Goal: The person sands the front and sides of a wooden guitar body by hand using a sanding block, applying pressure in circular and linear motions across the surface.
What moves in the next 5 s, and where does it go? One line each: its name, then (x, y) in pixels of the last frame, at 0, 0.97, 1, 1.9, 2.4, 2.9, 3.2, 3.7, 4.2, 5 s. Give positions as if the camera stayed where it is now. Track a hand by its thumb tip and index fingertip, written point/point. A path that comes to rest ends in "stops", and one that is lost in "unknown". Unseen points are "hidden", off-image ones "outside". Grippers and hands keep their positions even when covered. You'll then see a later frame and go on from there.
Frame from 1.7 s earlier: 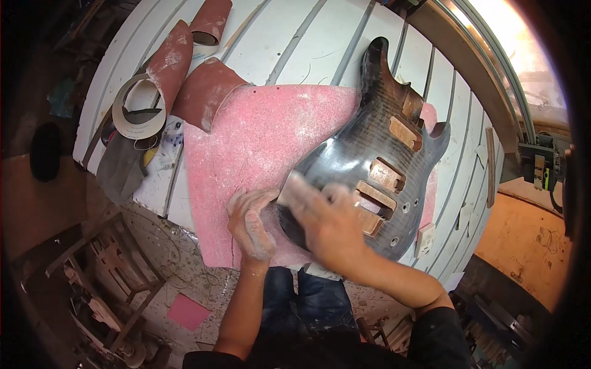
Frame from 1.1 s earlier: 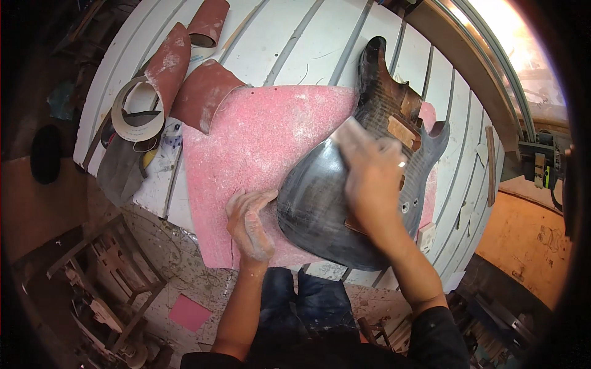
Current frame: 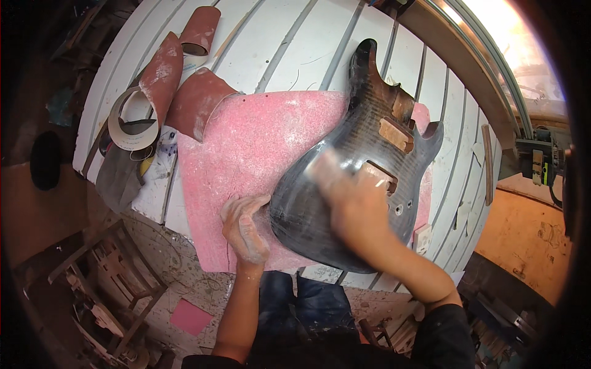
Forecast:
small gray sandpaper sheet: (322, 164) (354, 130) (340, 145) (353, 155) (355, 152) (335, 191) (331, 195) (368, 139) (325, 182) (321, 187)
left hand: (247, 215)/(263, 199) (270, 204)/(268, 197) stops
right hand: (347, 188)/(323, 170) (356, 175)/(333, 149) (349, 187)/(327, 162) (369, 189)/(346, 163) (365, 188)/(343, 164) (367, 206)/(345, 181) (355, 211)/(337, 186) (372, 174)/(356, 148) (351, 196)/(326, 174) (353, 192)/(324, 168)

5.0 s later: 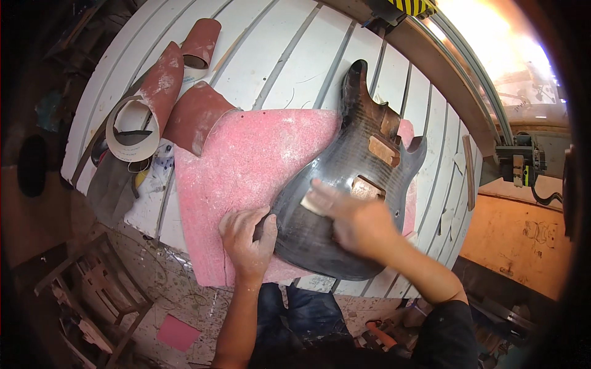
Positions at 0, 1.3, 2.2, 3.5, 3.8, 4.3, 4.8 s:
small gray sandpaper sheet: (316, 200) (333, 141) (288, 187) (379, 246) (380, 247) (344, 276) (334, 263)
left hand: (271, 217)/(265, 211) (286, 246)/(259, 204) (287, 245)/(260, 205) (371, 179)/(342, 125) (331, 202)/(298, 157) (343, 289)/(332, 263) (325, 268)/(322, 261)
right hand: (345, 205)/(319, 182) (325, 178)/(311, 158) (311, 200)/(294, 182) (379, 248)/(385, 230) (381, 248)/(388, 231) (356, 275)/(351, 267) (389, 248)/(393, 238)

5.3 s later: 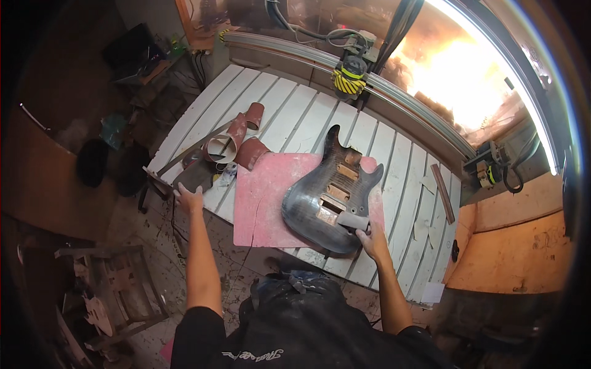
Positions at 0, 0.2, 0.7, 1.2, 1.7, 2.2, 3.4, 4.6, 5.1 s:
gray and yellow fabric pouch: (195, 177) (196, 177) (275, 214) (432, 330) hidden hidden hidden (425, 310) (425, 301)
left hand: (195, 186)/(179, 184) (193, 188)/(181, 186) (265, 235)/(258, 225) (281, 219)/(280, 216) (260, 204)/(253, 198) (262, 206)/(254, 199) unknown
right hand: (356, 229)/(362, 217) (351, 228)/(360, 216) (315, 236)/(317, 218) (437, 320)/(438, 323) (395, 360)/(396, 363) (398, 357)/(400, 359) (402, 357)/(405, 358) (443, 302)/(444, 301) (440, 296)/(442, 295)

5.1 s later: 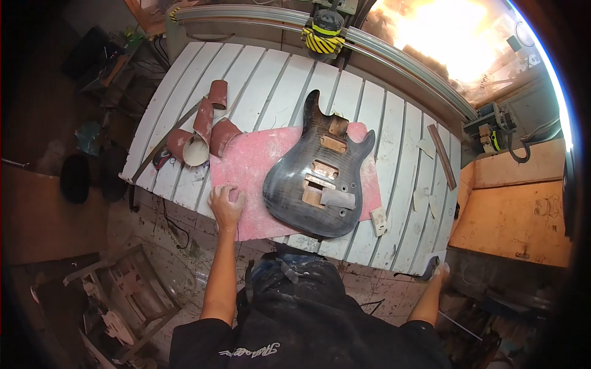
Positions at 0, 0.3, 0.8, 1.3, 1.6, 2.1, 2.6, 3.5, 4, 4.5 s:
small gray sandpaper sheet: (338, 199) (338, 199) (342, 201) (322, 206) (319, 212) (306, 216) (293, 229) (269, 178) (267, 182) (270, 176)
pale rectangular sanding block: (379, 221) (379, 221) (374, 218) (345, 221) (318, 226) (306, 233) (289, 246) (259, 170) (258, 174) (260, 168)
left hand: (243, 193)/(236, 188) (243, 192)/(235, 187) (332, 199)/(326, 185) (312, 203)/(311, 201) (301, 208)/(301, 206) (298, 213)/(296, 201) (291, 226)/(284, 206) (287, 225)/(266, 182) stops
right hand: (444, 263)/(447, 261) (418, 235)/(424, 229) (372, 215)/(377, 203) (363, 202)/(338, 197) (351, 198)/(314, 197) (325, 204)/(304, 204) (309, 218)/(292, 216) (280, 202)/(271, 191) stops

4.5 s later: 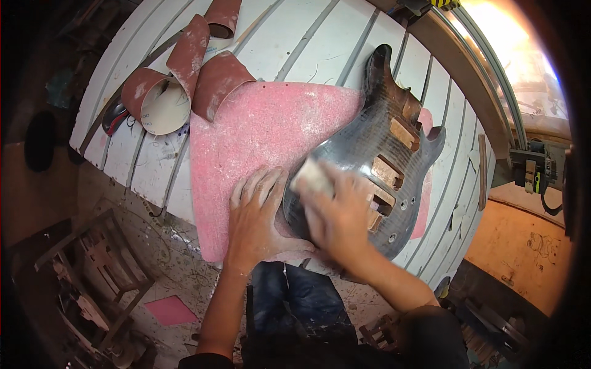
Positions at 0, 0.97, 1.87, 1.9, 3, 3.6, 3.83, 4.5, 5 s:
small gray sandpaper sheet: (310, 179) (317, 159) (305, 219) (305, 213) (303, 206) (303, 216) (307, 177) (301, 160) (295, 207)
pale rectangular sanding block: (312, 179) (319, 159) (307, 219) (307, 212) (305, 206) (304, 216) (308, 176) (302, 160) (296, 207)
left hand: (308, 241)/(284, 170) (307, 241)/(283, 170) (308, 241)/(284, 171) (308, 241)/(284, 170) (304, 234)/(284, 172) (303, 236)/(283, 171) (305, 233)/(283, 168) (305, 226)/(279, 160) (300, 224)/(275, 163)
right hand: (306, 207)/(299, 189) (309, 191)/(303, 172) (306, 228)/(293, 212) (306, 225)/(293, 208) (305, 224)/(292, 208) (306, 226)/(296, 216) (308, 193)/(302, 184) (301, 187)/(298, 180) (298, 218)/(295, 209)

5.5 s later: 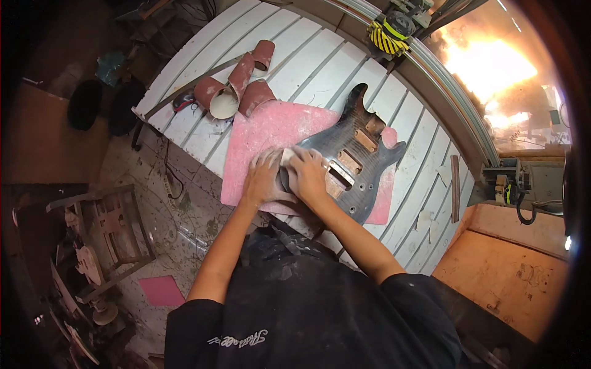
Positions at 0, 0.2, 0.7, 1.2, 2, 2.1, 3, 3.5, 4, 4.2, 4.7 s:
small gray sandpaper sheet: (289, 158) (289, 181) (304, 149) (287, 170) (288, 162) (303, 138) (380, 204) (381, 203) (305, 187) (297, 177) (297, 173)
pale rectangular sanding block: (290, 158) (290, 182) (305, 150) (287, 171) (288, 163) (304, 139) (382, 206) (377, 214) stops
left hand: (292, 195)/(280, 151) (291, 195)/(281, 152) (297, 201)/(282, 151) (294, 196)/(279, 152) (292, 191)/(281, 153) (294, 186)/(281, 153) (288, 164)/(279, 155) (291, 172)/(280, 156) (287, 171)/(280, 156) stops
right hand: (289, 173)/(286, 167) (291, 190)/(288, 184) (303, 158)/(300, 153) (291, 176)/(288, 171) (291, 175)/(288, 168) (301, 152)/(300, 146) (377, 206)/(380, 206) (385, 194)/(384, 198) (304, 187)/(308, 182) (295, 178)/(299, 174) (291, 175)/(300, 174)

